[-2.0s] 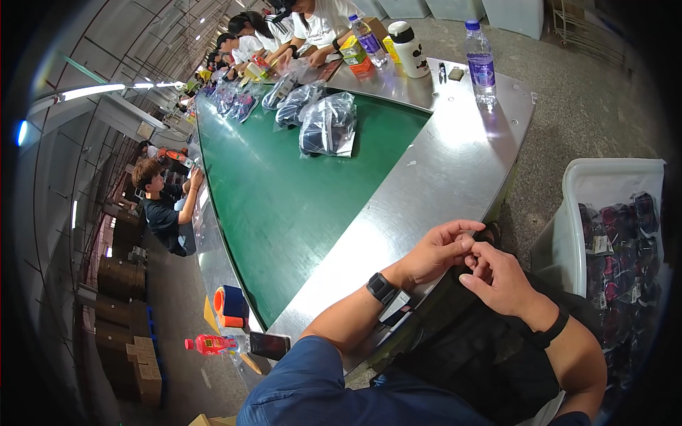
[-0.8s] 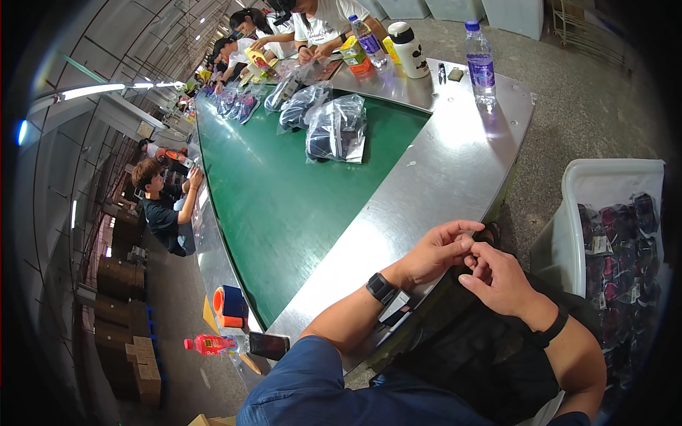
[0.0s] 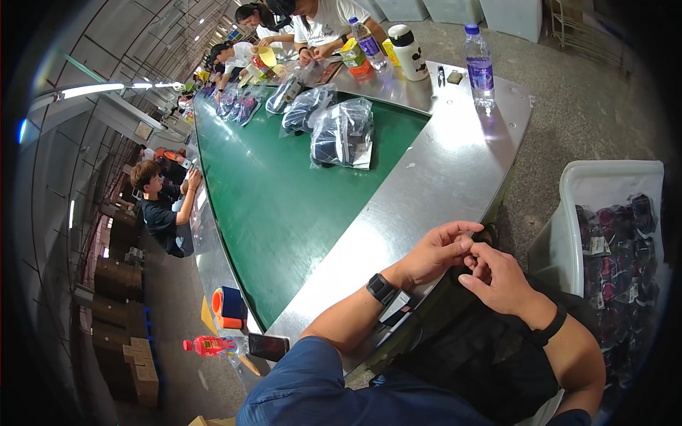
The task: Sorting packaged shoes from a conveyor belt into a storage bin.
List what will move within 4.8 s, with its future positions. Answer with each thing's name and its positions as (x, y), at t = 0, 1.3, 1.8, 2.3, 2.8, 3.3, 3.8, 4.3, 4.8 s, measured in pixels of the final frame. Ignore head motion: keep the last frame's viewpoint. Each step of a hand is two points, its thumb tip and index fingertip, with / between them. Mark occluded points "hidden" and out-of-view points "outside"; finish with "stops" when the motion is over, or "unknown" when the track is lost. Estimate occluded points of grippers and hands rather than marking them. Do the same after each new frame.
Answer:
bagged navy and pink shoes: (342, 135) (342, 135) (342, 135) (342, 135) (342, 135) (364, 140) (359, 242) (389, 258) (433, 239)
right hand: (464, 278)/(470, 259) (465, 279)/(466, 252) (465, 281)/(466, 252) (465, 281)/(465, 245) (460, 287)/(463, 244) (444, 279)/(443, 247) (453, 280)/(453, 246) (469, 270)/(471, 241) (462, 276)/(469, 238)

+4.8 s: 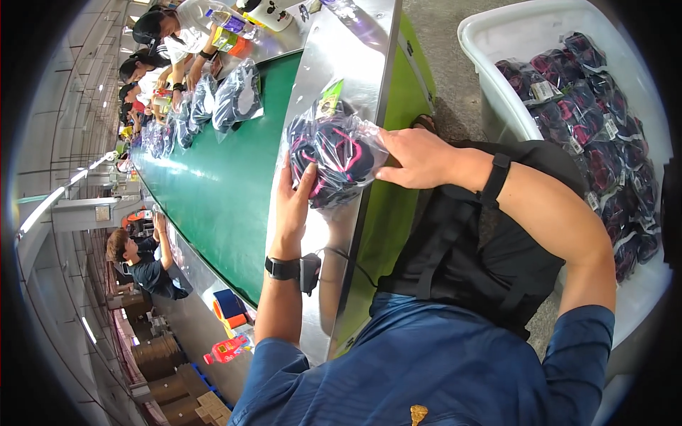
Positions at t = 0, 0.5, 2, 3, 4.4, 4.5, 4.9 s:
bagged navy and pink shoes: (331, 152) (323, 169) (552, 59) stops
bagged navy and pink shoes: (237, 97) (237, 97) (237, 97) (265, 92) (317, 119) (324, 120) (348, 149)
left hand: (311, 167)/(299, 146) (288, 199)/(291, 172) (321, 173)/(324, 157) (237, 109)/(242, 115) (285, 145)/(291, 118) (286, 149)/(290, 117) (299, 163)/(309, 134)
right hand: (382, 173)/(373, 135) (375, 188)/(347, 167) (558, 88)/(546, 92) (412, 115)/(405, 116) (407, 120)/(407, 112) (407, 119)/(407, 111) (410, 79)/(407, 91)

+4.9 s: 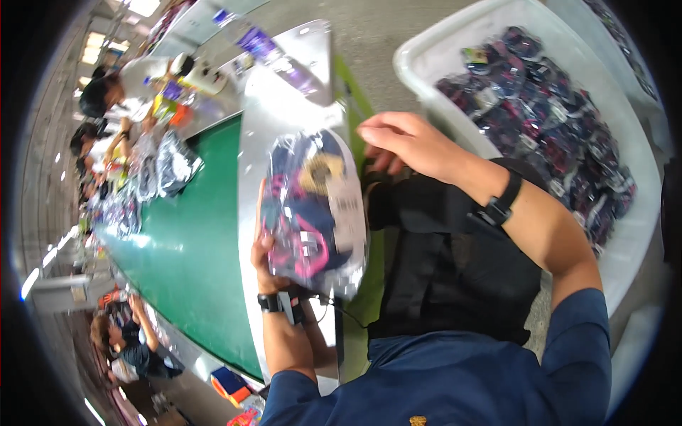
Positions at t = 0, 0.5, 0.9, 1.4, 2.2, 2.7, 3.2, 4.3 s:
bagged navy and pink shoes: (312, 211) (377, 263) (533, 90) (544, 100) (544, 100) (544, 100) (527, 90) (528, 91)
left hand: (268, 239)/(269, 202) (294, 237)/(308, 185) (268, 216)/(288, 183) (276, 212)/(295, 183) (290, 210)/(307, 187) (273, 213)/(288, 188) (271, 213)/(285, 188) (296, 187)/(310, 178)
right hand: (364, 132)/(361, 142) (409, 206)/(394, 183) (581, 128)/(568, 120) (567, 125)/(554, 125) (426, 118)/(403, 129) (569, 118)/(572, 122) (533, 105)/(547, 91) (373, 132)/(360, 133)

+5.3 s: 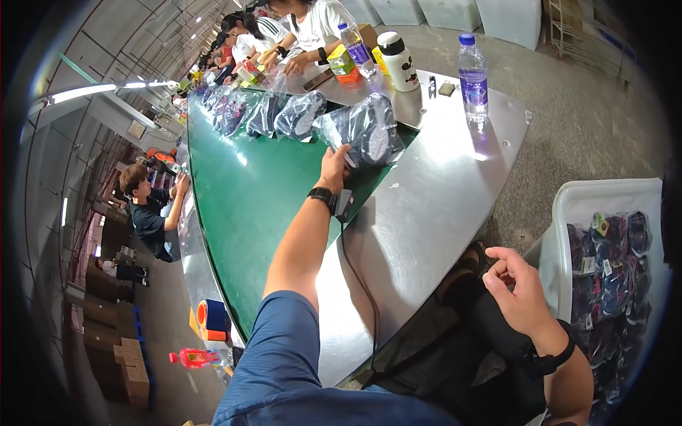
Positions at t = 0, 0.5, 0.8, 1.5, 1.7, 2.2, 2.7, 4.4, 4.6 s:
bagged navy and pink shoes: (360, 132) (391, 197) (405, 198) (438, 246) (472, 318) (580, 353) (614, 350) (627, 347) (627, 347)
left hand: (349, 146)/(346, 148) (338, 200)/(337, 186) (371, 199)/(372, 184) (376, 235)/(394, 215) (423, 288)/(443, 238) (417, 249)/(436, 227) (422, 249)/(439, 230) (417, 246)/(433, 228) (435, 250)/(451, 233)
right hand: (489, 276)/(492, 254) (487, 269)/(492, 249) (489, 266)/(494, 247) (527, 222)/(513, 224) (501, 254)/(491, 246) (618, 349)/(615, 325) (597, 372)/(593, 372) (559, 330)/(535, 309) (523, 250)/(505, 245)

